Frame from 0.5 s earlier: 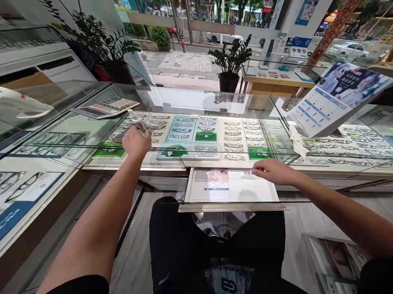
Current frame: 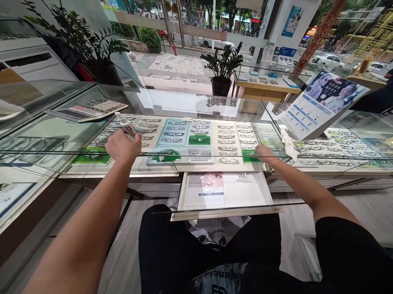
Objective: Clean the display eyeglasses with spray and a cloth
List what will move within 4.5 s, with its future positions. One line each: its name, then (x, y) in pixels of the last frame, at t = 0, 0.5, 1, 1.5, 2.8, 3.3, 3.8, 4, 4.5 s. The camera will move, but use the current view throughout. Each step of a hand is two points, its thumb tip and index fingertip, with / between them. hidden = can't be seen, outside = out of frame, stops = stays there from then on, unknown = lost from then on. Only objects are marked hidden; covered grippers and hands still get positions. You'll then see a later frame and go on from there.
dark thin-framed eyeglasses: (249, 146) (244, 146) (236, 147) (227, 143) (231, 136) stops
thin metal-framed eyeglasses: (247, 140) (247, 140) (247, 140) (247, 140) (247, 140) (243, 142) (239, 152) (234, 178) (226, 127)

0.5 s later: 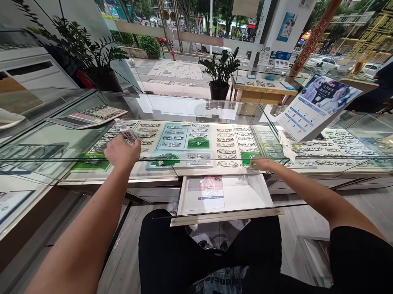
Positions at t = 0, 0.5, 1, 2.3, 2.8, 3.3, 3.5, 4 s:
dark thin-framed eyeglasses: (243, 150) (234, 151) (226, 147) (230, 139) stops
thin metal-framed eyeglasses: (247, 143) (247, 143) (247, 143) (247, 143) (242, 144) (238, 155) (234, 181) (225, 131)

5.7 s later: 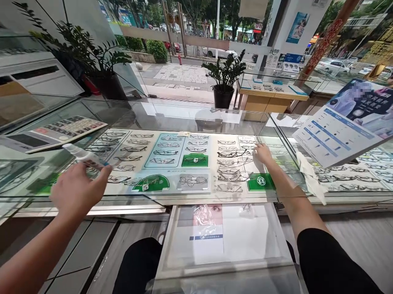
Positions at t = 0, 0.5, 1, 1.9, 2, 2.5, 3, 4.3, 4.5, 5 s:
small white spray bottle: (86, 158) (83, 159) (94, 156) (92, 159) stops
black thin-framed eyeglasses: (249, 147) (248, 151) (239, 179) (225, 137) (226, 136) (226, 138) (226, 136) (229, 137) (228, 138) (233, 140)
right hand: (255, 154)/(254, 151) (249, 153)/(250, 153) (245, 183)/(242, 184) (233, 142)/(232, 144) (233, 143)/(232, 145) (235, 147)/(231, 142) (237, 146)/(230, 140) (237, 138)/(233, 145) (234, 138)/(229, 143) (232, 215)/(230, 215)

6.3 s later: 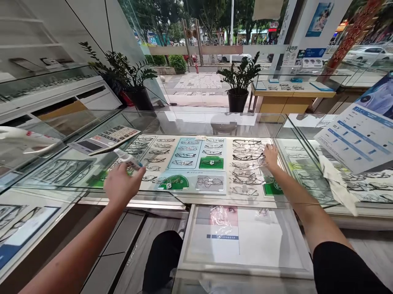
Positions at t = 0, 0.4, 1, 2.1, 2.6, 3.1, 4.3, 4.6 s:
small white spray bottle: (129, 160) (135, 162) stops
light wire-framed eyeglasses: (265, 149) (245, 187) (243, 139) (231, 140) (238, 142) stops
slim metal-framed eyeglasses: (245, 191) (245, 191) (245, 191) (245, 191) (245, 191) (246, 188) (211, 213) (202, 158)
right hand: (259, 154)/(258, 149) (245, 195)/(242, 188) (250, 139)/(248, 144) (235, 143)/(236, 144) (242, 227)/(245, 223) (244, 193)/(247, 185) (226, 223)/(226, 224) (213, 171)/(214, 172)

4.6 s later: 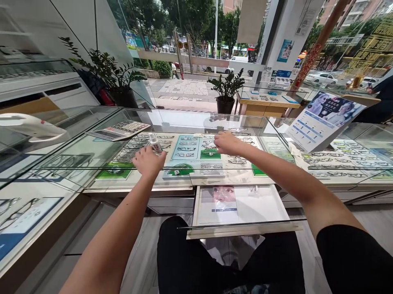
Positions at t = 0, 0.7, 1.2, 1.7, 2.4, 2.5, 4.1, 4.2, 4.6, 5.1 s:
slim metal-framed eyeglasses: (211, 140) (211, 147) stops
thin half-rim eyeglasses: hidden hidden hidden hidden hidden hidden hidden hidden (228, 198) (209, 131)
right hand: (220, 149)/(220, 150) (217, 156)/(219, 157) (218, 159)/(220, 160) (217, 156)/(219, 159) (218, 156)/(218, 156) (218, 156)/(218, 155) unknown

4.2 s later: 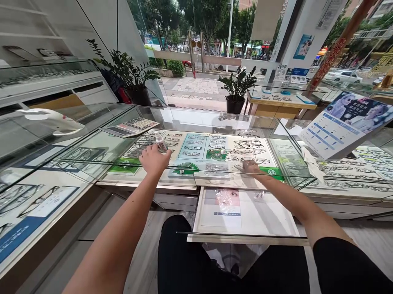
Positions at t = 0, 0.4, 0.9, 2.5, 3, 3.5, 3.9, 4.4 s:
thin half-rim eyeglasses: hidden (232, 203) (216, 130) (223, 127) (223, 127) (223, 127) (223, 127) hidden
thin rimless eyeglasses: hidden hidden hidden (244, 152) (241, 159) (238, 167) (230, 180) (214, 128)

